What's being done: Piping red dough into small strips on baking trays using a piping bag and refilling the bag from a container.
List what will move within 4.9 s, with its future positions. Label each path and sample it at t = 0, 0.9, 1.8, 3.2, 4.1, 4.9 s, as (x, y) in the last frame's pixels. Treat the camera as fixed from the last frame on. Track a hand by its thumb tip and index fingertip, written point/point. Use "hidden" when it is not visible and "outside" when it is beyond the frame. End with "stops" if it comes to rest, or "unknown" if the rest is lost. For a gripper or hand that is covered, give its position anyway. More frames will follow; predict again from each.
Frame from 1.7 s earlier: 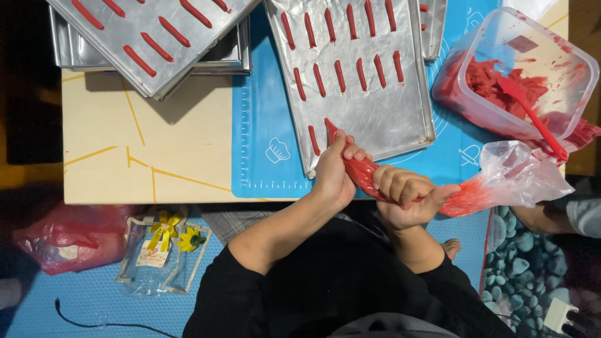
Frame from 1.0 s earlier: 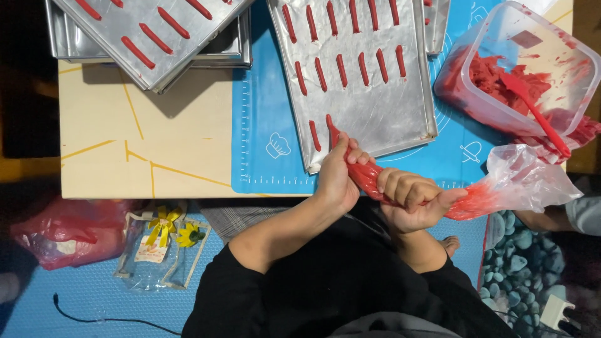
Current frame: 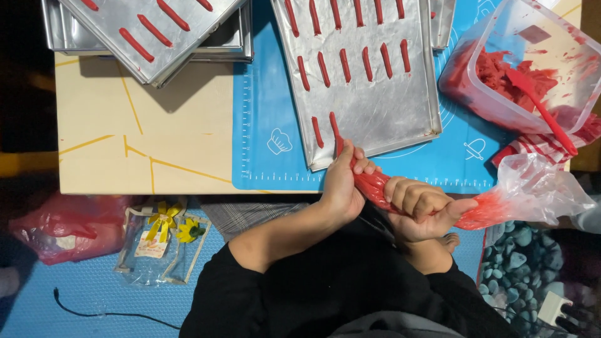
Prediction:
clear piping bag of red dough: (379, 189) (386, 189) (403, 176) (422, 185) (393, 158) (400, 172)
left hand: (343, 140)/(356, 156) (353, 149)/(363, 158) (360, 165)/(372, 157) (370, 177)/(376, 161) (400, 113)/(401, 129) (387, 98)/(386, 120)
right hand: (474, 206)/(423, 224) (491, 198)/(434, 219) (504, 146)/(456, 184) (545, 197)/(478, 215) (481, 177)/(439, 202) (452, 204)/(420, 205)

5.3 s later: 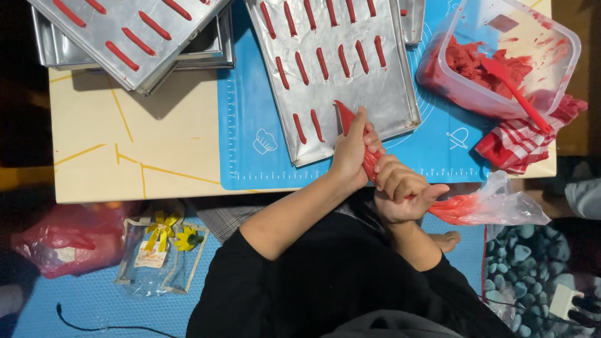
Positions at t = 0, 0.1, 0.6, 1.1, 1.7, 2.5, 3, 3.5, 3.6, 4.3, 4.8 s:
clear piping bag of red dough: (373, 166) (372, 166) (370, 165) (370, 166) (372, 172) (377, 180) (380, 188) (381, 186) (381, 185) (397, 169) (411, 175)
left hand: (361, 107)/(368, 129) (358, 106)/(367, 129) (353, 108)/(362, 130) (352, 110)/(360, 133) (353, 115)/(361, 140) (355, 124)/(365, 151) (358, 132)/(367, 161) (359, 135)/(368, 158) (361, 135)/(369, 156) (367, 152)/(374, 151) (379, 147)/(407, 152)
right hand: (449, 193)/(400, 207) (450, 193)/(400, 207) (448, 189)/(399, 205) (449, 190)/(400, 207) (454, 192)/(404, 210) (463, 202)/(413, 220) (469, 211)/(418, 228) (472, 204)/(420, 224) (475, 196)/(422, 219) (497, 151)/(449, 187) (521, 203)/(460, 211)

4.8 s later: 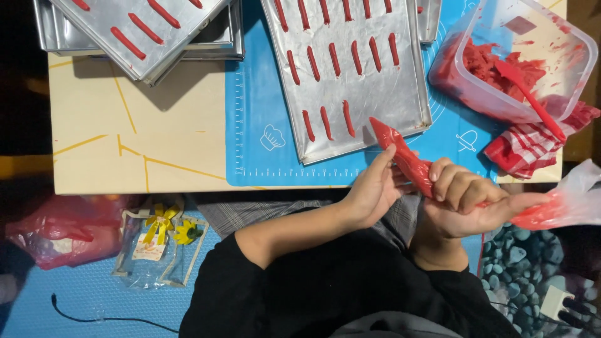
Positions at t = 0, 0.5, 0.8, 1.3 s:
clear piping bag of red dough: (422, 177) (408, 162) stops
left hand: (389, 147)/(416, 152) (390, 114)/(402, 123) (385, 111)/(397, 120) (382, 107)/(392, 116)
right hand: (537, 211)/(471, 215) (504, 204)/(447, 204) (502, 197)/(445, 202) (501, 188)/(444, 197)

